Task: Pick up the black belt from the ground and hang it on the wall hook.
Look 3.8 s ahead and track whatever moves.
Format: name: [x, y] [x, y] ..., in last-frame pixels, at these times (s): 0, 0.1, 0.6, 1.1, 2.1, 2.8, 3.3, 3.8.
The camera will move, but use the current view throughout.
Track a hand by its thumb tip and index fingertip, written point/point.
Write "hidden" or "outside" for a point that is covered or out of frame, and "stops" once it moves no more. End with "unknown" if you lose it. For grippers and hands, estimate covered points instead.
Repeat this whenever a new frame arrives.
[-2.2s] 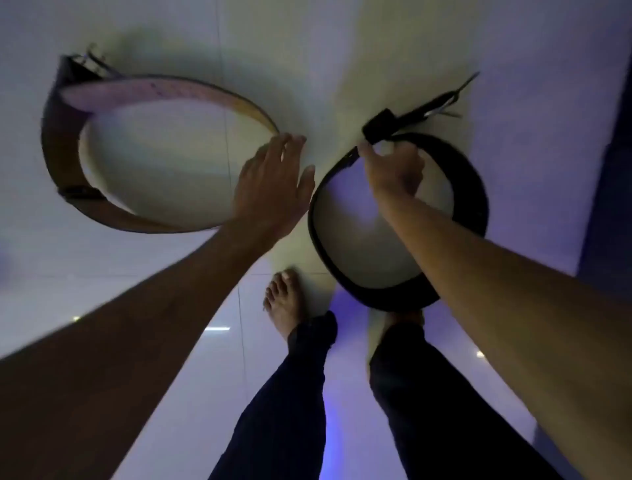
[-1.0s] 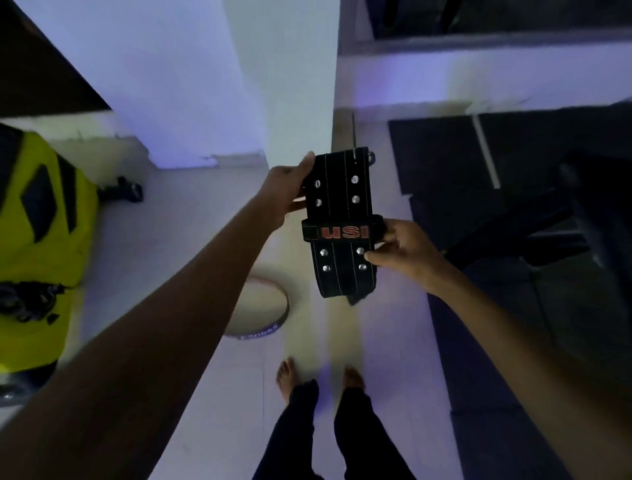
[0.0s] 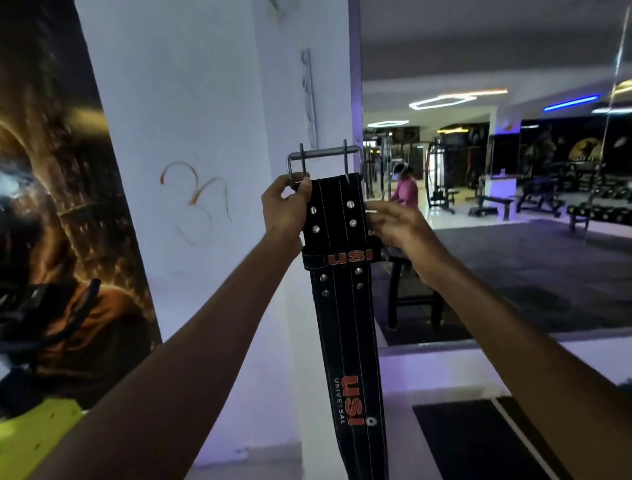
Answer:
black USI weightlifting belt: [345, 332] [339, 319] [307, 285] [316, 292] [334, 278] [338, 287] [332, 288] [328, 264]
left hand: [307, 183]/[309, 182] [308, 168]/[308, 170] [286, 111]/[289, 113] [282, 110]/[281, 108] [299, 96]/[297, 95] [305, 99]/[304, 96] [296, 113]/[296, 111] [300, 115]/[308, 128]
right hand: [375, 227]/[363, 209] [361, 184]/[354, 179] [326, 181]/[324, 170] [323, 268]/[326, 257] [344, 327]/[348, 322] [365, 280]/[365, 264] [333, 112]/[340, 100] [326, 84]/[334, 79]

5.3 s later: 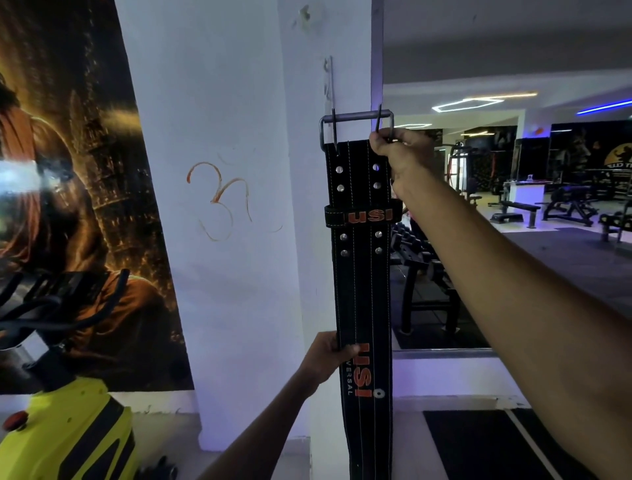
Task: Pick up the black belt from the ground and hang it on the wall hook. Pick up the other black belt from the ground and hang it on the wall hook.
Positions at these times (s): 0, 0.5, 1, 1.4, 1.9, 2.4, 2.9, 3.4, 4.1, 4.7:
black USI weightlifting belt: [362, 302] [371, 300] [370, 275] [346, 260] [326, 238] [332, 224] [335, 230] [330, 239] stops
left hand: [356, 351]/[361, 349] [313, 215]/[321, 215] [338, 166]/[339, 141] [324, 180]/[331, 174] [315, 161]/[316, 158] [319, 154]/[308, 148] [322, 161]/[316, 159] [310, 195]/[307, 192] outside outside
right hand: [368, 138]/[375, 137] [378, 155]/[384, 150] [378, 157]/[383, 141] [355, 173]/[355, 169] [339, 157]/[340, 155] [334, 150]/[342, 145] [343, 152]/[347, 150] [346, 193]/[344, 183] outside outside

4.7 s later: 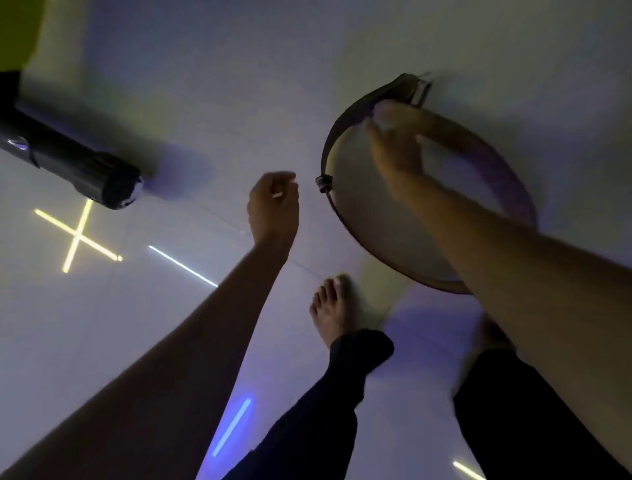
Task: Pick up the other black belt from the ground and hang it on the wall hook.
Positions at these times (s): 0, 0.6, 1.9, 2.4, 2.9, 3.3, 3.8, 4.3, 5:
left hand: [290, 188]/[294, 178] [322, 122]/[334, 136] unknown
right hand: [367, 121]/[375, 137] [382, 160]/[380, 143] unknown

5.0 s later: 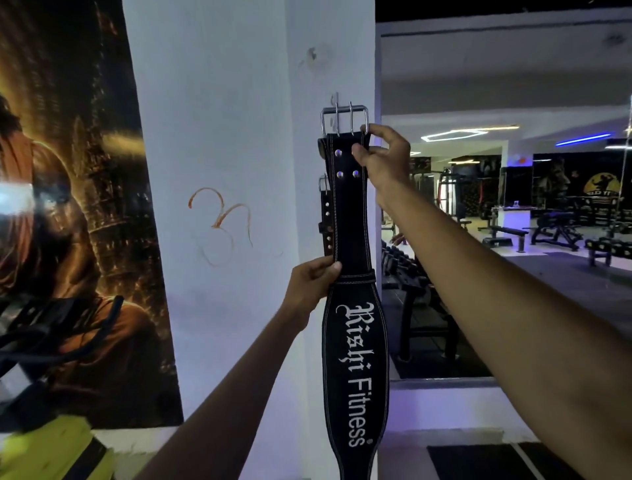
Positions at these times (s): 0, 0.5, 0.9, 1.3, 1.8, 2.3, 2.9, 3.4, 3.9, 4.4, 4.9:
black Rishi Fitness weightlifting belt: [354, 297] [350, 308] [349, 311] [363, 314] [373, 291] [346, 257] [343, 238] [345, 226] [340, 216] stops
left hand: [339, 270]/[344, 263] [342, 321]/[345, 314] [351, 336]/[349, 336] [333, 256]/[332, 254] [353, 181]/[341, 167] [330, 178]/[338, 164] [329, 166]/[330, 145] [330, 148]/[323, 131] [328, 136]/[321, 123] [327, 137]/[325, 124] [330, 141]/[326, 132]
right hand: [355, 150]/[365, 130] [355, 172]/[365, 153] [354, 175]/[363, 156] [369, 185]/[379, 169] [375, 181]/[392, 167] [348, 177]/[346, 162] [346, 165]/[349, 147] [345, 143]/[348, 135] [342, 133]/[345, 127] [339, 132]/[343, 126] [340, 131]/[343, 133]

